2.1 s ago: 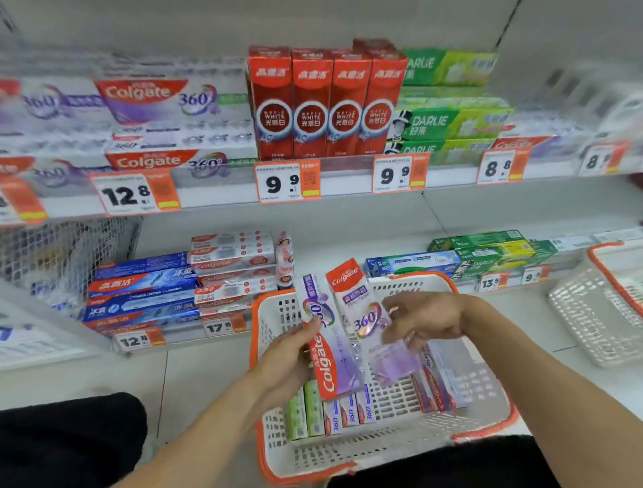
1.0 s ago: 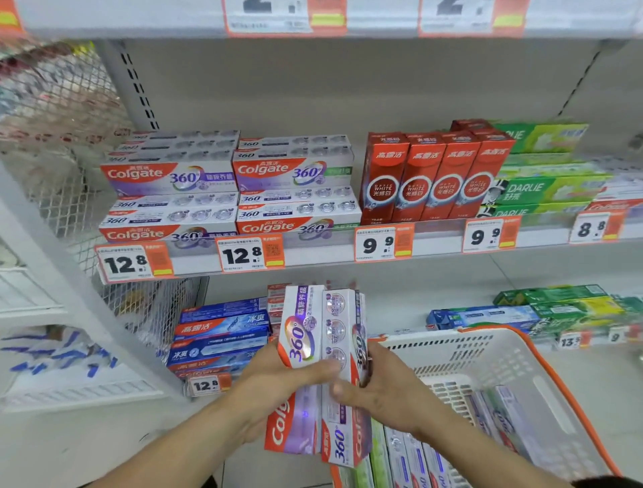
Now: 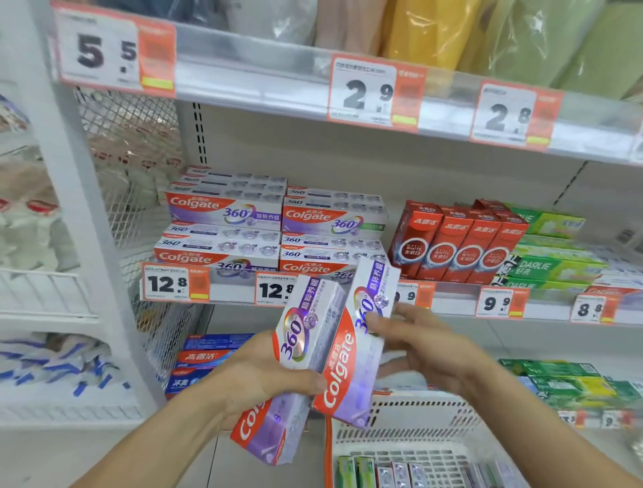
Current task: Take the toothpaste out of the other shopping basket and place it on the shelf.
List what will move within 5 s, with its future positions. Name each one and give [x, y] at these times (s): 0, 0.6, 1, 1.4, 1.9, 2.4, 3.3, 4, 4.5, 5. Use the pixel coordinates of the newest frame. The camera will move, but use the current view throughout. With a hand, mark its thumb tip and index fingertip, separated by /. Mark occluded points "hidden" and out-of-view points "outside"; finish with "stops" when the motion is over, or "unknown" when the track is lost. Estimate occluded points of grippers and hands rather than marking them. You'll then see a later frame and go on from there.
Colgate 360 toothpaste box with purple label: [288, 367] [190, 296] [195, 291] [221, 281] [224, 234] [219, 232] stops
Colgate 360 toothpaste box with purple label: [357, 340] [289, 200] [231, 215] [216, 208] stops
Colgate 360 toothpaste box with purple label: [418, 475] [418, 475] [418, 475] [418, 475] [418, 475] [418, 475] [418, 475] [418, 475] outside outside
Colgate 360 toothpaste box with green label: [386, 477] [386, 477] [386, 477] [386, 477] [386, 477] [386, 477] [386, 477] [386, 477] outside outside
left hand: [325, 394]/[329, 356] [202, 270]/[198, 274] [202, 280]/[200, 278] [231, 296]/[218, 252] [205, 254]/[156, 196] [199, 247]/[171, 219] [196, 248]/[164, 223] outside/[369, 471] outside outside
right hand: [359, 326]/[362, 316] [323, 197]/[332, 152] [264, 226]/[279, 200] [250, 205]/[248, 176] [259, 245]/[257, 205] [254, 247]/[256, 211] [253, 254]/[246, 209] [413, 475]/[417, 471] outside outside

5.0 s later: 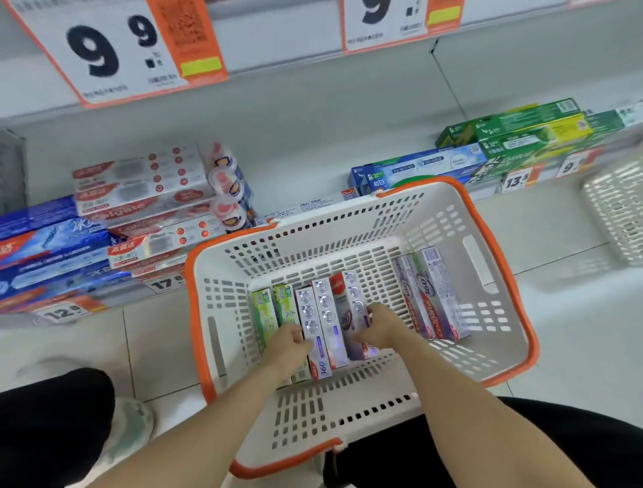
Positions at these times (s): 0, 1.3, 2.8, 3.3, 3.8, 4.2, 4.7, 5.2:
Colgate 360 toothpaste box with purple label: [353, 314] [335, 304] outside outside hidden hidden hidden hidden
Colgate 360 toothpaste box with green label: [312, 332] [275, 341] outside outside outside outside outside outside
left hand: [310, 339]/[302, 327] [272, 328]/[291, 330] outside/[95, 340] outside unknown
right hand: [353, 337]/[359, 326] [354, 332]/[357, 319] [2, 271]/[92, 167] [155, 367]/[139, 275] unknown

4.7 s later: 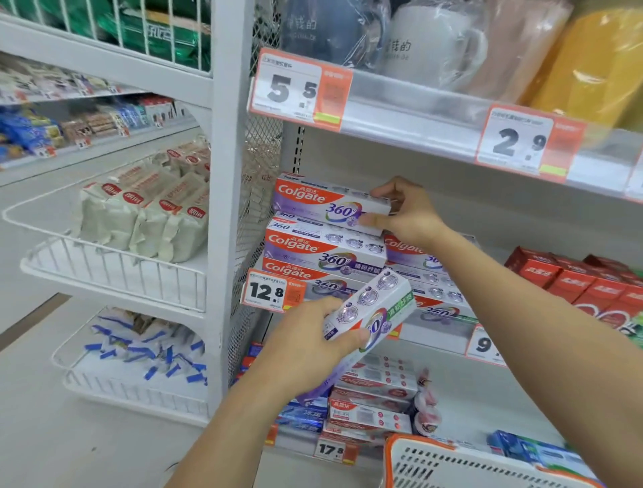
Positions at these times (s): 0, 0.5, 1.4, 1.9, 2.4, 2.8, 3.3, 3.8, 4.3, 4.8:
Colgate 360 toothpaste box with green label: [357, 327] [364, 350] [452, 258] [443, 261] [431, 267] [430, 265] [423, 259] stops
red Optic White toothpaste box: [532, 270] [532, 270] [532, 270] [532, 270] [492, 306] [490, 297] stops
left hand: [369, 328]/[362, 310] [389, 335]/[382, 327] [366, 294]/[358, 244] [365, 290]/[355, 246] [368, 287]/[358, 243] [370, 283]/[357, 245] [438, 315]/[440, 316] outside outside outside
right hand: [360, 218]/[373, 198] [409, 330]/[390, 296] [486, 257]/[497, 235] [472, 266]/[474, 235] [458, 282]/[460, 250] [458, 277]/[461, 249] [480, 378]/[478, 377] outside outside outside

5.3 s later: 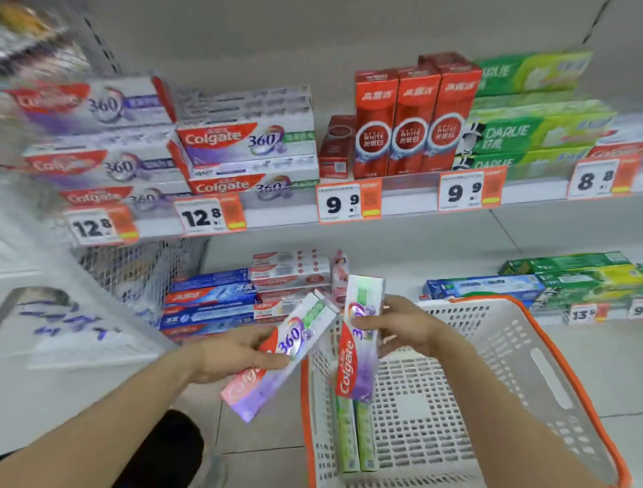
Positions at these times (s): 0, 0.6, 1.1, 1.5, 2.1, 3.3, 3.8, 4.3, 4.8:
Colgate 360 toothpaste box with green label: [281, 354] [217, 358] [179, 291] [170, 298] [130, 275] [158, 280] [161, 294] [169, 217] [215, 97]
Colgate 360 toothpaste box with green label: [360, 337] [327, 342] [284, 264] [251, 257] [237, 123] [229, 147] [236, 149] stops
left hand: [288, 365]/[299, 347] [234, 356]/[253, 333] [207, 299]/[222, 282] [197, 314]/[217, 281] [169, 267]/[173, 249] [186, 278]/[193, 253] [194, 303]/[206, 264] [173, 255]/[172, 221] [167, 182]/[138, 128]
right hand: [354, 324]/[354, 318] [279, 327]/[294, 319] [281, 224]/[292, 216] [235, 209]/[240, 170] [243, 118]/[267, 57] [231, 163]/[226, 120] [197, 220]/[197, 206] [204, 178]/[174, 133] [277, 90]/[289, 63]

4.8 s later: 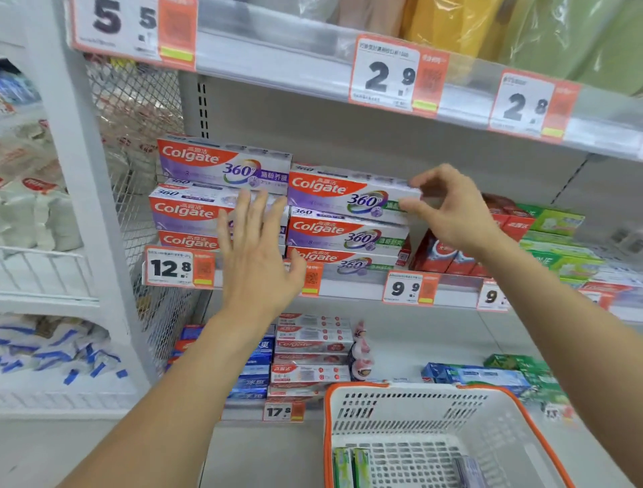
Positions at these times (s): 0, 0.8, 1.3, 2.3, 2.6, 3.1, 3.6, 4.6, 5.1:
Colgate 360 toothpaste box with purple label: [468, 471] [468, 471] [468, 471] [401, 417] [341, 344] [205, 172] [209, 178] [210, 180] [228, 183]
left hand: [294, 251]/[280, 202] [304, 251]/[289, 205] [388, 452]/[380, 412] [376, 434]/[374, 390] [306, 342]/[327, 307] [193, 206]/[135, 166] [188, 194]/[157, 166] [181, 191]/[166, 176] [183, 196]/[171, 180]
right hand: [400, 201]/[412, 185] [379, 200]/[370, 171] [461, 421]/[464, 418] [392, 422]/[385, 389] [348, 348]/[340, 321] [260, 176]/[258, 153] [259, 204]/[243, 147] [244, 221]/[218, 143] [350, 203]/[337, 168]

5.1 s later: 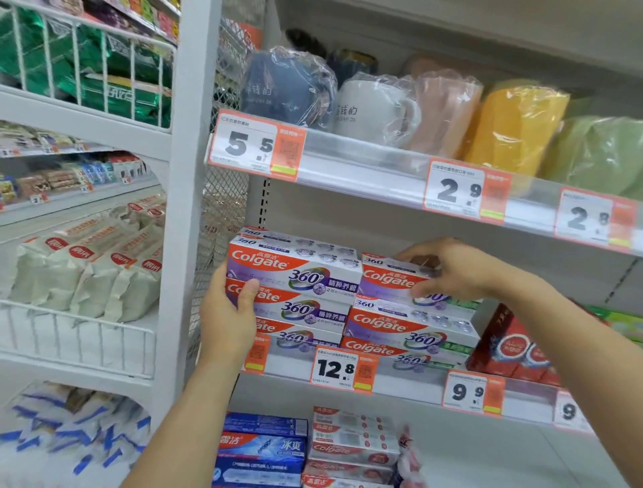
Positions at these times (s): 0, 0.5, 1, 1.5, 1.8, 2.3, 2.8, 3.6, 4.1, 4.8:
Colgate 360 toothpaste box with green label: [417, 284] [419, 283] [426, 299] [412, 291] [413, 291] [423, 294] stops
red Optic White toothpaste box: [512, 342] [512, 342] [512, 342] [512, 342] [512, 342] [512, 342] [522, 338] [524, 329] [561, 418] [438, 467]
left hand: [253, 277]/[243, 262] [283, 297]/[244, 266] [386, 324]/[355, 257] [370, 303]/[357, 266] [358, 301]/[356, 266] [393, 316]/[381, 267] [480, 324]/[462, 269] [481, 320]/[467, 264] [579, 454]/[543, 402] outside/[445, 451]
right hand: [408, 294]/[394, 258] [415, 288]/[404, 254] [422, 304]/[410, 268] [426, 321]/[414, 259] [427, 324]/[426, 261] [468, 314]/[474, 264] [526, 327]/[512, 296] [520, 327]/[505, 284] [610, 356]/[586, 328] [455, 349]/[442, 344]

